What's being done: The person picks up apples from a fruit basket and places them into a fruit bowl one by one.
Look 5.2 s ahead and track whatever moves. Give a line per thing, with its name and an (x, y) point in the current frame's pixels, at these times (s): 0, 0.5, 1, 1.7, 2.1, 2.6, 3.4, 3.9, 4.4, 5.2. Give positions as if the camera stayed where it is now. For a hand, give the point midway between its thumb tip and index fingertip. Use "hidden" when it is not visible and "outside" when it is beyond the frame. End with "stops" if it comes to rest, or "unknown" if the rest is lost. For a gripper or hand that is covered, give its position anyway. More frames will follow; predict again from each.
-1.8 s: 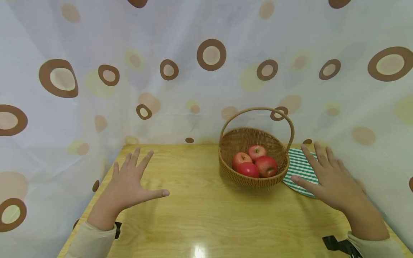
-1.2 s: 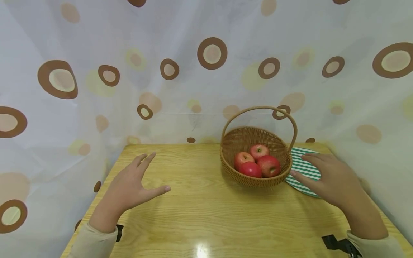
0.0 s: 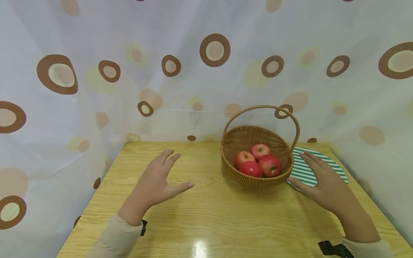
left hand: (192, 167) (207, 171) (219, 172) (234, 169) (238, 170) (243, 169) (246, 169) (246, 167) (247, 165) (244, 165)
right hand: (296, 165) (294, 166) (290, 167) (288, 166) (287, 167) (286, 168) (281, 167) stops

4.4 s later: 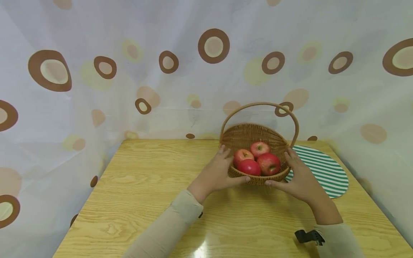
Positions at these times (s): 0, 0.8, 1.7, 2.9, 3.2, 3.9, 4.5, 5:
wicker basket of apples: (256, 154) (255, 154) (254, 155) (245, 155) (242, 155) (233, 156) (222, 159) (216, 163)
left hand: (246, 164) (243, 164) (241, 165) (233, 168) (230, 169) (224, 170) (213, 173) (205, 182)
right hand: (278, 164) (278, 165) (277, 167) (268, 168) (265, 168) (256, 169) (246, 171) (240, 176)

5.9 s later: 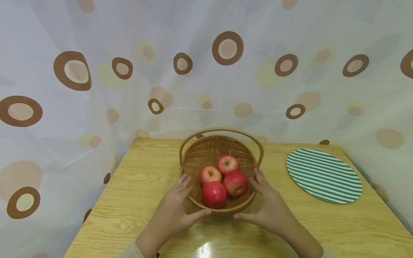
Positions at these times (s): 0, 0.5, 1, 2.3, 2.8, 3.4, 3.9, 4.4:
wicker basket of apples: (219, 173) (220, 171) (220, 171) (219, 173) (213, 177) (206, 177) (203, 177) (202, 177)
left hand: (207, 196) (205, 183) (206, 182) (206, 187) (200, 192) (195, 192) (191, 191) (191, 189)
right hand: (244, 193) (247, 186) (247, 183) (247, 187) (242, 191) (235, 191) (231, 191) (234, 190)

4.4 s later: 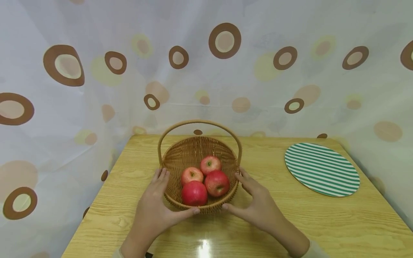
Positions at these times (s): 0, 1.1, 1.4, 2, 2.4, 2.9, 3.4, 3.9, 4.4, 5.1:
left hand: (189, 187) (222, 195) (230, 197) (246, 202) (255, 204) (268, 198) (276, 198) (285, 200) (288, 199) (294, 200)
right hand: (233, 186) (248, 188) (252, 188) (259, 189) (263, 185) (269, 186) (271, 185) (273, 185) (278, 184) (292, 179)

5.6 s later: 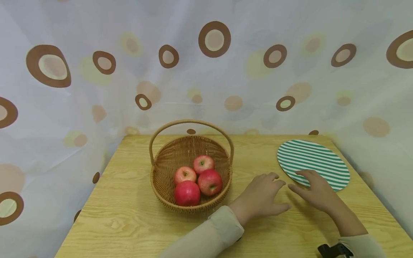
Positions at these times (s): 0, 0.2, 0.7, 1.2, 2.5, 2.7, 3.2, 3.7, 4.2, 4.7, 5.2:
green and white striped plate: (314, 166) (314, 166) (314, 166) (314, 166) (314, 166) (314, 166) (313, 163) (311, 164) (309, 165) (306, 166) (303, 167)
left hand: (289, 191) (291, 190) (295, 183) (300, 177) (307, 177) (308, 177) (305, 174) (306, 175) (304, 177) (302, 179) (301, 182)
right hand: (292, 177) (296, 176) (302, 172) (305, 172) (308, 173) (309, 173) (309, 174) (308, 176) (305, 177) (303, 178) (301, 180)

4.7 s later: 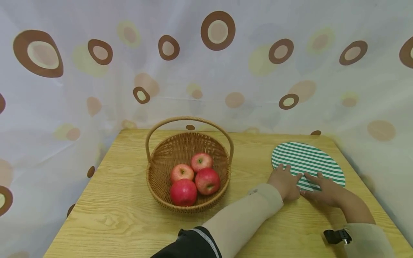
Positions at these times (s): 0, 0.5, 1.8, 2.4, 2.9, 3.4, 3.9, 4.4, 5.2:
green and white striped plate: (308, 168) (304, 169) (291, 172) (288, 174) (284, 175) (282, 177) (279, 178) (275, 179) (269, 182)
left hand: (302, 181) (301, 183) (290, 188) (286, 190) (284, 192) (282, 194) (279, 195) unknown
right hand: (304, 180) (301, 181) (289, 185) unknown

